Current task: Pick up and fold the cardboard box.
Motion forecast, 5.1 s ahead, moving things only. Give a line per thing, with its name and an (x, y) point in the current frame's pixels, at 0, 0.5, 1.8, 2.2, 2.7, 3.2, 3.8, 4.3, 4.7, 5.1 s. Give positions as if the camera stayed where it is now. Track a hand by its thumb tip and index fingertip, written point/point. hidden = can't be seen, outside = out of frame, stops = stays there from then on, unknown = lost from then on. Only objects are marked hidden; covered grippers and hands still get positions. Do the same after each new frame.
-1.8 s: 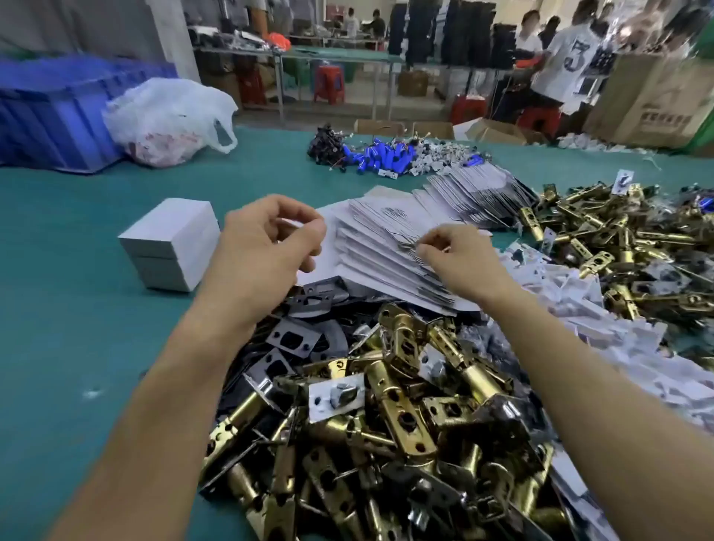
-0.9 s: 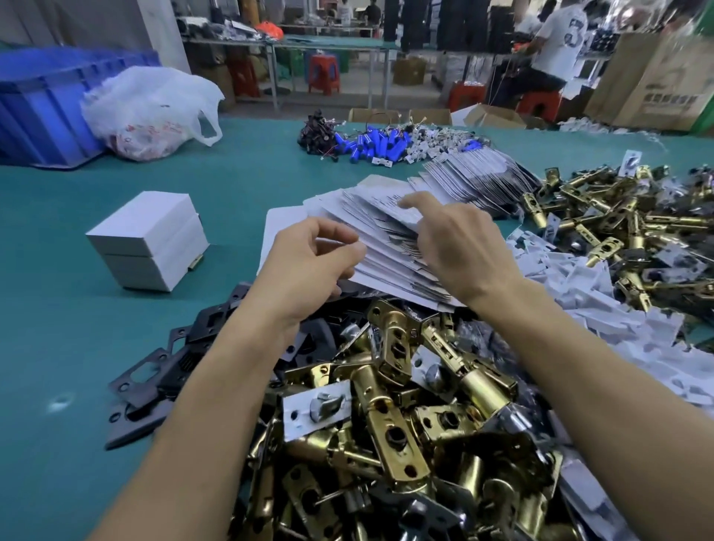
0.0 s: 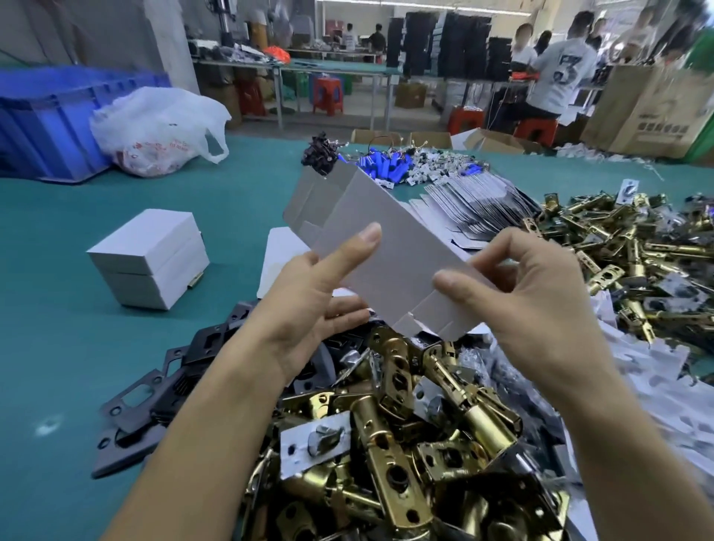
white cardboard box: (382, 251) (379, 254) (383, 282) (391, 284) (387, 280) (385, 278) (380, 264) (378, 253) (362, 290) (371, 329)
left hand: (390, 239)/(365, 245) (431, 263)/(348, 200) (429, 334)/(424, 205) (433, 357)/(409, 229) (399, 322)/(391, 242) (407, 326)/(382, 245) (396, 319)/(366, 231) (406, 307)/(368, 221) (441, 357)/(371, 243) (412, 261)/(382, 221)
right hand: (436, 276)/(462, 277) (428, 293)/(433, 291) (408, 288)/(419, 269) (417, 295)/(422, 275) (412, 294)/(412, 240) (387, 338)/(413, 239) (374, 308)/(407, 234) (383, 326)/(433, 220) (385, 321)/(409, 239) (455, 241)/(470, 210)

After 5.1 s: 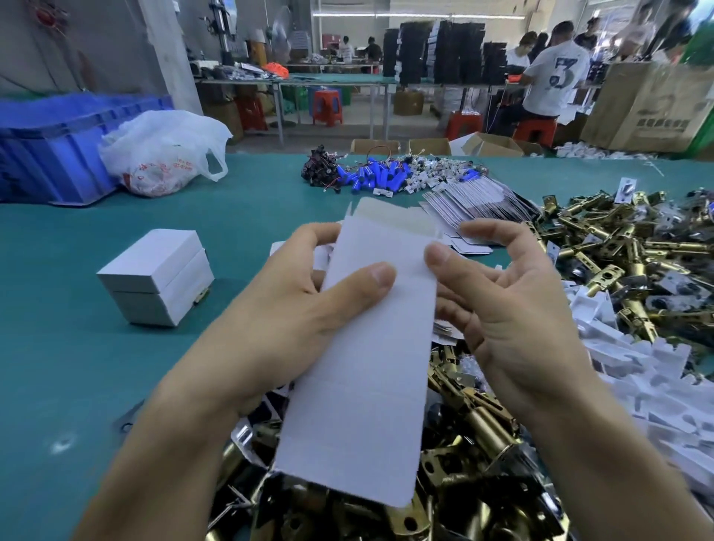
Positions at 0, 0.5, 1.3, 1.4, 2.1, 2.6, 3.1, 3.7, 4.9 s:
white cardboard box: (366, 340) (403, 273) (375, 261) (374, 270) (362, 296) (353, 317) (349, 324) (348, 327) (350, 329)
left hand: (399, 275)/(374, 235) (414, 253)/(365, 130) (387, 270)/(379, 198) (380, 272)/(374, 204) (385, 273)/(380, 232) (398, 284)/(385, 242) (380, 265)/(385, 228) (382, 263)/(387, 231) (383, 261)/(397, 224)
right hand: (440, 254)/(458, 221) (468, 225)/(481, 163) (426, 278)/(431, 216) (422, 281)/(436, 213) (434, 263)/(440, 240) (431, 296)/(427, 271) (423, 262)/(394, 242) (408, 272)/(415, 267) (411, 281)/(421, 286)

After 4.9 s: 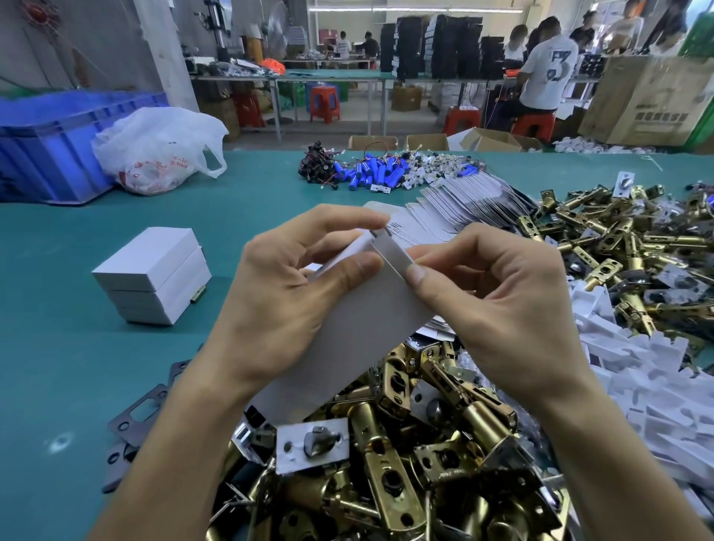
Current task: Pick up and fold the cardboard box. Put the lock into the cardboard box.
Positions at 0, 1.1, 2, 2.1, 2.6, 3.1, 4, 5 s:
white cardboard box: (346, 326) (358, 255) (381, 271) (388, 260) (395, 281) (421, 260) (350, 248) (361, 271)
brass door latch: (473, 404) (473, 404) (473, 404) (473, 404) (473, 404) (473, 404) (473, 404) (503, 342)
left hand: (378, 256)/(393, 218) (352, 203)/(351, 175) (366, 330)/(358, 238) (367, 314)/(357, 233) (384, 358)/(368, 258) (418, 337)/(397, 224) (384, 305)/(341, 243) (381, 326)/(367, 274)
right hand: (408, 276)/(418, 281) (390, 281)/(421, 172) (422, 302)/(430, 266) (423, 314)/(453, 192) (404, 328)/(451, 206) (378, 322)/(380, 277) (408, 345)/(406, 277) (489, 344)/(442, 269)

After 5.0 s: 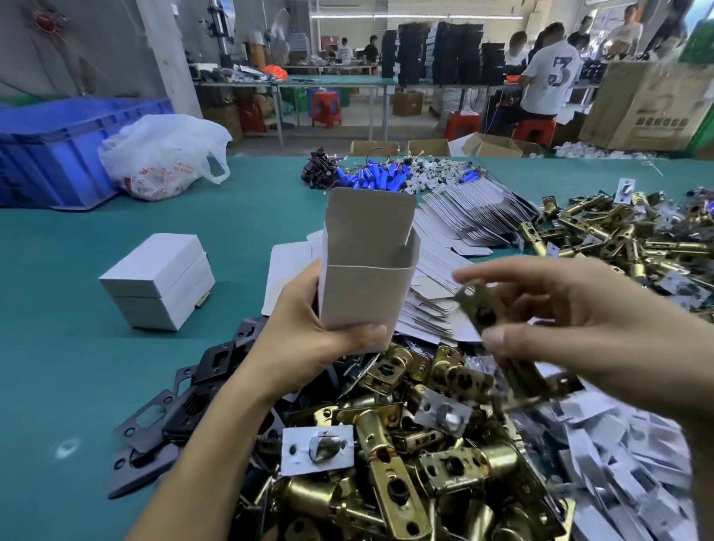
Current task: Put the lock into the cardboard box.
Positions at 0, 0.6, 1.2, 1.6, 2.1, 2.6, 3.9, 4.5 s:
white cardboard box: (366, 279) (368, 281) (361, 283) (358, 282) (354, 266) (337, 261) (369, 272) (377, 277)
brass door latch: (508, 351) (457, 209) (382, 218) hidden hidden hidden hidden hidden
left hand: (385, 334)/(371, 282) (387, 335)/(380, 281) (385, 331)/(375, 278) (377, 330)/(368, 277) (369, 317)/(348, 269) (366, 300)/(342, 256) (388, 328)/(378, 276) (391, 334)/(380, 283)
right hand: (494, 353)/(447, 279) (451, 216)/(485, 117) (377, 236)/(370, 182) (360, 235)/(347, 227) (407, 213)/(390, 206) (523, 292)/(514, 276) (523, 248)/(511, 226) (515, 214)/(501, 185)

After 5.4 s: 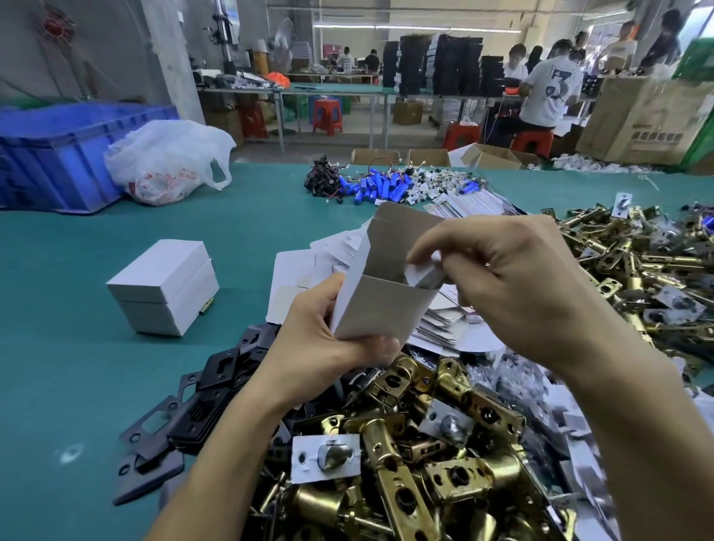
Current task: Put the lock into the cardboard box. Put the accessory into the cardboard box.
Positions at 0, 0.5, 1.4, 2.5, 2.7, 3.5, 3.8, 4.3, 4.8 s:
white cardboard box: (382, 290) (381, 290) (375, 288) (271, 249) (274, 248) (350, 276) (366, 285) (364, 292) (361, 299)
black metal strike plate: hidden hidden hidden hidden hidden (457, 298) (473, 241) (430, 241) (373, 263)
left hand: (394, 347)/(387, 300) (396, 346)/(385, 301) (390, 334)/(375, 290) (311, 283)/(281, 250) (315, 282)/(283, 249) (380, 327)/(353, 276) (385, 333)/(370, 282) (385, 341)/(368, 293) (383, 349)/(373, 302)
right hand: (446, 253)/(409, 265) (417, 255)/(411, 250) (407, 230)/(407, 243) (322, 369)/(322, 348) (315, 393)/(315, 359) (457, 308)/(445, 275) (453, 245)/(458, 238) (434, 234)/(423, 237) (368, 252)/(361, 237)

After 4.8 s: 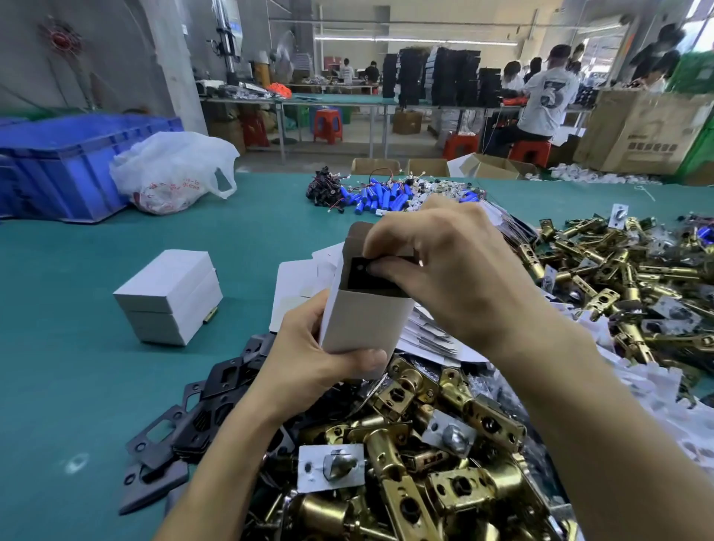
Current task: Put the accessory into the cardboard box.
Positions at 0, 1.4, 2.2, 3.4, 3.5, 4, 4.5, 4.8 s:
black metal strike plate: (377, 276) hidden (353, 279) (367, 288) (367, 291) (367, 284) hidden hidden
left hand: (386, 359)/(376, 312) (387, 358)/(373, 302) (386, 359)/(373, 307) (384, 358)/(376, 308) (384, 359)/(374, 308) (379, 357)/(365, 309) (384, 362)/(369, 312) (383, 365)/(368, 325)
right hand: (372, 265)/(365, 251) (377, 276)/(360, 270) (374, 272)/(363, 266) (390, 281)/(393, 259) (388, 284)/(391, 262) (385, 271)/(378, 259) (402, 279)/(400, 247) (371, 296)/(355, 279)

